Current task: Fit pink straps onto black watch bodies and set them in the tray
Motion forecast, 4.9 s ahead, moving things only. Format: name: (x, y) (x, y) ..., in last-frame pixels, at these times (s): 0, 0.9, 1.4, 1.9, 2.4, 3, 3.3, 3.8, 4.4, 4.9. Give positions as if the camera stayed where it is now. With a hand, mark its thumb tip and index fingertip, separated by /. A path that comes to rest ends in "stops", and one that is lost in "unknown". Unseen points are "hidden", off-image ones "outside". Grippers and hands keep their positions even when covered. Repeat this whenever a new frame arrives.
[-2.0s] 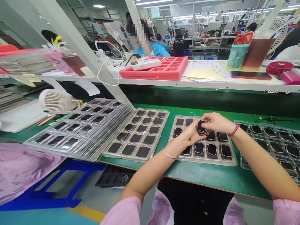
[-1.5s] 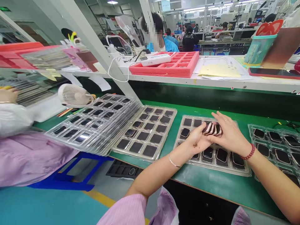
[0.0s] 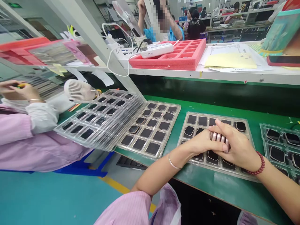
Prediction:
stack of pink smartwatch bodies: (219, 139) (225, 142) (225, 142) (225, 142) (222, 142) (221, 140) (220, 139) (217, 140) (221, 144) (222, 145)
left hand: (233, 150)/(226, 148) (213, 130)/(230, 143) (213, 131)/(233, 138) (224, 145)/(230, 142) (226, 149)/(227, 143) (227, 149)/(225, 145) (231, 151)/(228, 141) (233, 156)/(228, 144) (235, 158)/(235, 136) (235, 156)/(234, 137)
right hand: (213, 142)/(216, 120) (213, 147)/(213, 131) (212, 148)/(213, 132) (212, 148)/(213, 132) (212, 145)/(213, 132) (214, 143)/(212, 132) (215, 142)/(212, 132) (215, 142)/(210, 128) (231, 121)/(215, 132) (225, 152)/(214, 149)

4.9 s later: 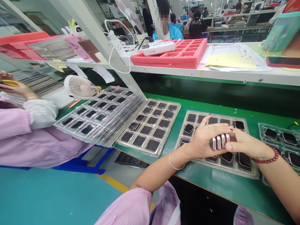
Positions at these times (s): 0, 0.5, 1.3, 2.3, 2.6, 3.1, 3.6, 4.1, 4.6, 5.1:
stack of pink smartwatch bodies: (220, 142) (222, 146) (225, 147) (227, 134) (233, 134) (230, 136) (229, 136) (224, 136) (220, 137) (223, 145)
left hand: (233, 152)/(233, 134) (233, 151)/(235, 138) (230, 152)/(235, 140) (231, 152)/(223, 120) (221, 142)/(234, 123) (223, 135)/(231, 137) (223, 139)/(232, 137) (230, 148)/(228, 140) (229, 150)/(226, 142) (235, 156)/(236, 138)
right hand: (223, 148)/(213, 145) (221, 151)/(216, 146) (216, 158)/(206, 144) (216, 143)/(213, 127) (218, 139)/(222, 124) (216, 142)/(218, 125) (215, 141)/(217, 126) (216, 138)/(215, 126) (215, 138)/(212, 129) (230, 126)/(238, 104)

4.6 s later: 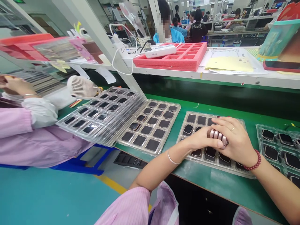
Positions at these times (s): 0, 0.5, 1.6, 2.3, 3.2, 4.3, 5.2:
stack of pink smartwatch bodies: (218, 136) (221, 145) (220, 144) (218, 139) (220, 145) (225, 139) (221, 137)
left hand: (227, 149)/(224, 141) (232, 155)/(233, 137) (233, 159)/(232, 135) (232, 155)/(228, 132) (232, 156)/(231, 134) (230, 165)/(222, 116) (229, 152)/(227, 141)
right hand: (213, 138)/(210, 129) (228, 127)/(234, 105) (225, 130)/(229, 106) (224, 132)/(223, 110) (232, 122)/(222, 112) (212, 148)/(213, 132) (213, 142)/(213, 129)

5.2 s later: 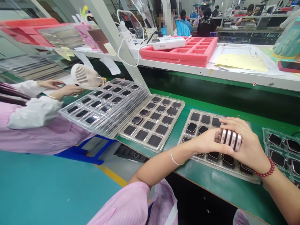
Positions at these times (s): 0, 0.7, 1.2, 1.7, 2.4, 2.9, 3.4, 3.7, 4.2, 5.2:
stack of pink smartwatch bodies: (230, 139) (225, 138) (229, 142) (228, 140) (225, 136) (224, 131) (227, 140) (225, 135) (274, 120) (272, 117)
left hand: (238, 156)/(235, 144) (239, 152)/(231, 144) (240, 155)/(241, 135) (239, 153)/(238, 133) (223, 138)/(238, 135) (226, 130)/(238, 131) (225, 139)/(240, 137) (227, 131)/(235, 135) (220, 132)/(246, 136) (220, 117)/(246, 135)
right hand: (220, 143)/(221, 130) (221, 140)/(218, 131) (229, 134)/(242, 113) (228, 135)/(237, 112) (227, 144)/(247, 116) (242, 129)/(244, 115) (239, 143)/(252, 117) (228, 140)/(223, 126) (274, 125)/(273, 103) (270, 121)/(268, 105)

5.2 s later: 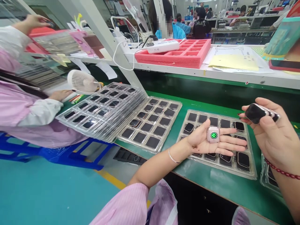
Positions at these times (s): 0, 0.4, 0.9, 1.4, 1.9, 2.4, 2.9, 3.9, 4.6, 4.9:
stack of pink smartwatch bodies: (261, 114) (229, 131) (248, 125) (218, 133) (218, 130) (204, 120) (207, 124) hidden hidden hidden
pink smartwatch body: (213, 134) (213, 133) (213, 136) hidden hidden hidden hidden (208, 116) (193, 113) (191, 111)
left hand: (214, 116)/(239, 132) (212, 118)/(234, 129) (216, 120)/(239, 131) (227, 135)/(224, 136) (219, 128)/(223, 128) (205, 115)/(206, 118) (210, 119)/(211, 119) (214, 121)/(207, 115) (200, 107)/(199, 113) (196, 103)/(200, 110)
right hand: (260, 117)/(257, 102) (226, 137)/(224, 116) (237, 132)/(239, 110) (219, 139)/(215, 130) (231, 128)/(230, 120) (214, 120)/(213, 119) (219, 121)/(215, 112) (230, 131)/(228, 125) (231, 133)/(230, 127) (231, 134)/(229, 127)

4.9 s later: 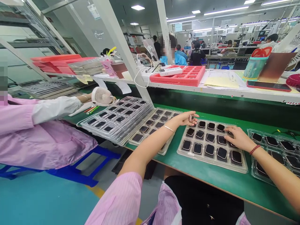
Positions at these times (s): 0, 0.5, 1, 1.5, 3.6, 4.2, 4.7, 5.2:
stack of pink smartwatch bodies: hidden hidden hidden hidden (218, 125) (211, 132) stops
left hand: (195, 112)/(198, 117) (198, 121)/(196, 120) (197, 120)/(194, 122) (192, 122)/(192, 121) (209, 123)/(211, 124) (208, 126)/(213, 130) (206, 125)/(214, 128) (206, 125)/(212, 128)
right hand: (225, 136)/(224, 131) (229, 131)/(228, 128) (230, 130)/(231, 129) (214, 131)/(213, 130) (216, 125)/(218, 118) (208, 130)/(206, 128) (204, 133)/(205, 118) (204, 134)/(204, 121)

